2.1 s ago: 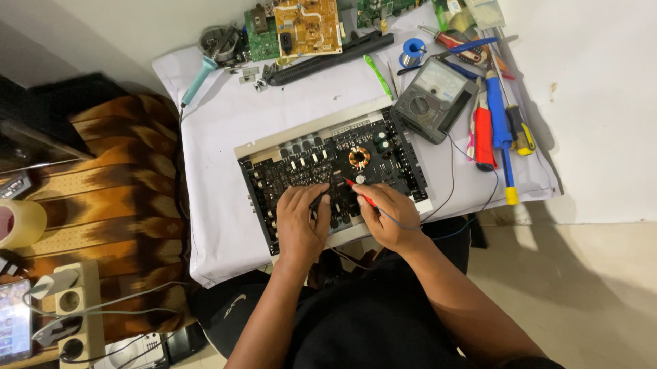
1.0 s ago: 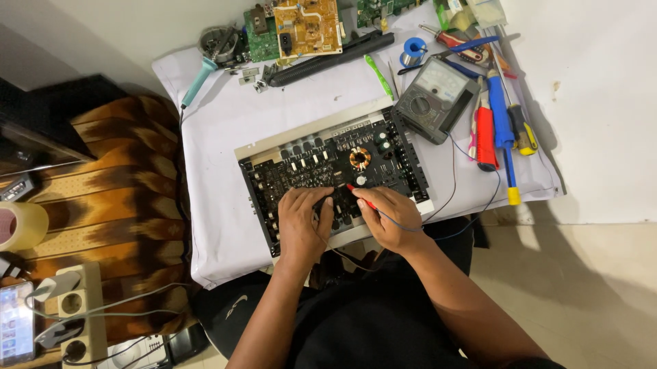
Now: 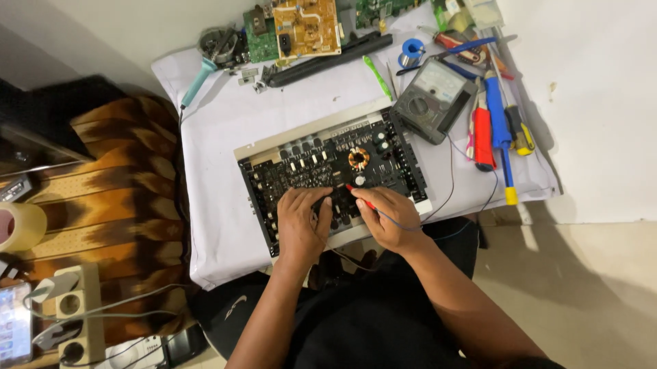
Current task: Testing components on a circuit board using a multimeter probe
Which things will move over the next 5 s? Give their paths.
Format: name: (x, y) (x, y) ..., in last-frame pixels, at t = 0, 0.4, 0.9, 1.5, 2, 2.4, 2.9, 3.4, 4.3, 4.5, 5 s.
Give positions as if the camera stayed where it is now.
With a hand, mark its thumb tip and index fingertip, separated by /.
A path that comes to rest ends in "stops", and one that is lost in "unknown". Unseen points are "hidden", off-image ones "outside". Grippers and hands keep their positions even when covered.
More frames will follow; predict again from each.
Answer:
red multimeter probe: (362, 199) (405, 178) (417, 143) (405, 175) (398, 179) stops
right hand: (358, 199)/(351, 192) (397, 179)/(397, 175) (390, 174)/(406, 143) (400, 173)/(395, 166) (391, 179)/(387, 176) stops

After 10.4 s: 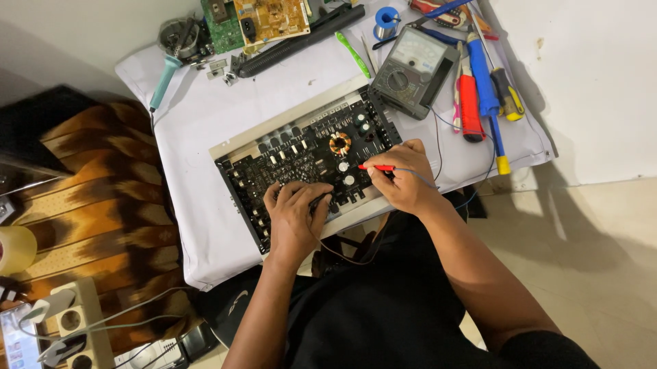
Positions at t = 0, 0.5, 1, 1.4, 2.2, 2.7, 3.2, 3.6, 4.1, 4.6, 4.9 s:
black multimeter probe: (316, 201) (265, 196) (230, 185) (234, 188) (232, 187) (233, 187) (232, 191) (229, 187) (230, 183) (232, 184) (231, 189)
left hand: (327, 193)/(330, 183) (276, 185)/(273, 180) (240, 178)/(236, 173) (243, 176)/(241, 175) (243, 181)/(241, 178) stops

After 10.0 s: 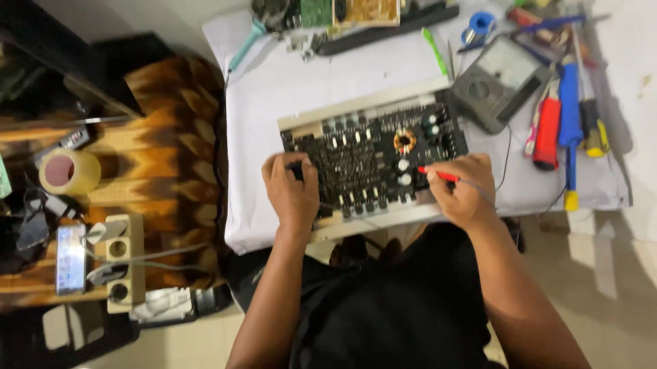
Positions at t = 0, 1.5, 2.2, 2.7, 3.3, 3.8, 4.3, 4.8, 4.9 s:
red multimeter probe: (438, 174) (472, 154) (364, 183) (350, 182) stops
black multimeter probe: (294, 166) (277, 184) (301, 187) (310, 193) stops
left hand: (305, 157)/(304, 157) (291, 178)/(292, 173) (316, 177)/(307, 175) (321, 180)/(317, 179) stops
right hand: (430, 170)/(428, 166) (464, 157)/(460, 150) (356, 186)/(354, 181) (348, 185)/(341, 177) stops

